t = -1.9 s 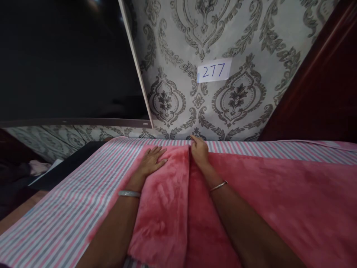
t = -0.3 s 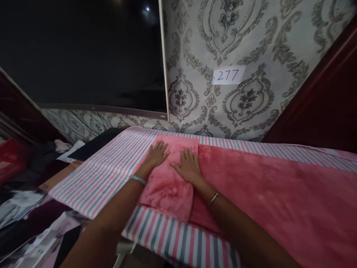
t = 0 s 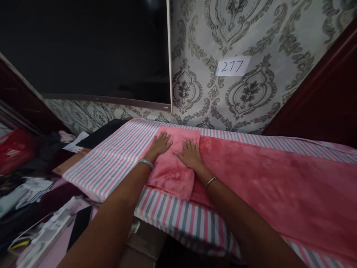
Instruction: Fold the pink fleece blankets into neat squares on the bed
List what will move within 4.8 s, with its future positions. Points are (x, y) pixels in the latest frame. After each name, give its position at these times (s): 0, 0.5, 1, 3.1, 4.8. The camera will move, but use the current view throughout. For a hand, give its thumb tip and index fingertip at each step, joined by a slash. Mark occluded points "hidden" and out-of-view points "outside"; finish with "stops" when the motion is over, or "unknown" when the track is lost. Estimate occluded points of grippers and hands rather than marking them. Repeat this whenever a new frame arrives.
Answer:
pink fleece blanket: (248, 182) (248, 182) (248, 182) (206, 165) (204, 166)
left hand: (171, 142)/(170, 135) (162, 157)/(163, 147) (161, 164)/(162, 152) (226, 165)/(227, 158) unknown
right hand: (175, 153)/(183, 142) (168, 164)/(178, 148) (166, 177)/(176, 159) outside (236, 200)/(223, 180)

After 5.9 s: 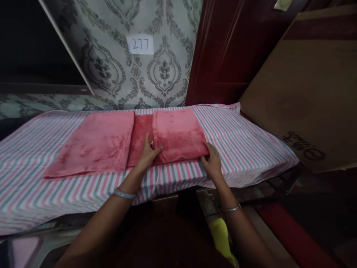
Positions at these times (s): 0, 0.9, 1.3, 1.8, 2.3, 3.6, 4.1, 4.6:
pink fleece blanket: (139, 141) (133, 141) (132, 140) (135, 143) (138, 145) stops
left hand: (163, 146)/(149, 131) (159, 153)/(157, 139) (155, 151)/(156, 144) unknown
right hand: (202, 156)/(204, 143) (194, 143)/(192, 131) (162, 141)/(161, 130) (155, 153)/(153, 139) (166, 129)/(168, 121) (176, 117)/(178, 114) unknown

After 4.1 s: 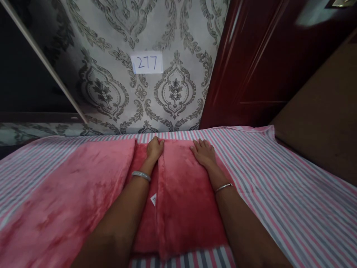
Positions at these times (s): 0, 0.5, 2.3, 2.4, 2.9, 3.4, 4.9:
pink fleece blanket: (137, 199) (134, 198) (131, 203) (131, 203) (131, 203) (131, 203) (144, 191)

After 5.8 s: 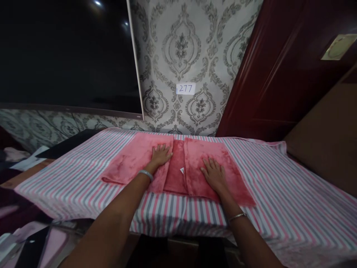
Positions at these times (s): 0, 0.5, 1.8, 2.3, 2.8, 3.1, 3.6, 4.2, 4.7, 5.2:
pink fleece blanket: (176, 165) (176, 165) (176, 164) (169, 163) (153, 166) (151, 164) (149, 161) (149, 158) (179, 174) (180, 175)
left hand: (171, 154)/(169, 148) (142, 159)/(139, 150) (190, 186)/(193, 175) (176, 166)/(179, 162) (123, 151)/(131, 151) (126, 152)/(127, 152) (124, 153)/(121, 156) (125, 157)/(124, 151) (159, 199)/(167, 192) unknown
right hand: (203, 168)/(204, 160) (203, 168)/(204, 160) (237, 179)/(235, 177) (207, 134)/(209, 134) (130, 153)/(131, 151) (167, 151)/(169, 149) (177, 164)/(177, 166) (163, 174)/(172, 159) (217, 157)/(218, 156) (209, 165)/(215, 161)

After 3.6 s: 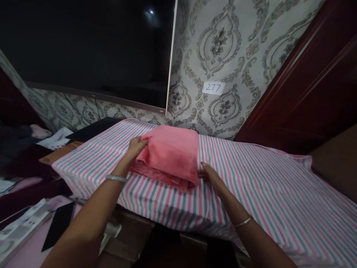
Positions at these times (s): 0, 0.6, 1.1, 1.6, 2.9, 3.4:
pink fleece blanket: (169, 155) (169, 152) (200, 171) (199, 173) (201, 165) (199, 165)
left hand: (149, 143)/(145, 146) (151, 148)/(148, 142) (190, 194)/(194, 187) unknown
right hand: (201, 162)/(198, 164) (187, 170)/(194, 156) (242, 161)/(242, 160) (235, 168)/(239, 165) (240, 195)/(236, 175) (241, 206)/(232, 187)

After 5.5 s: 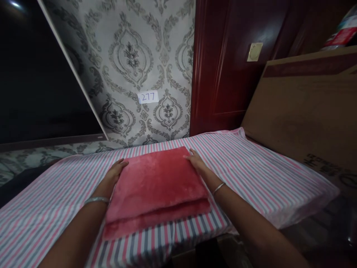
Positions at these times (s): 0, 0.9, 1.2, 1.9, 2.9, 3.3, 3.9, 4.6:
pink fleece blanket: hidden (157, 187) (158, 189) (158, 189) (164, 192) (164, 186) stops

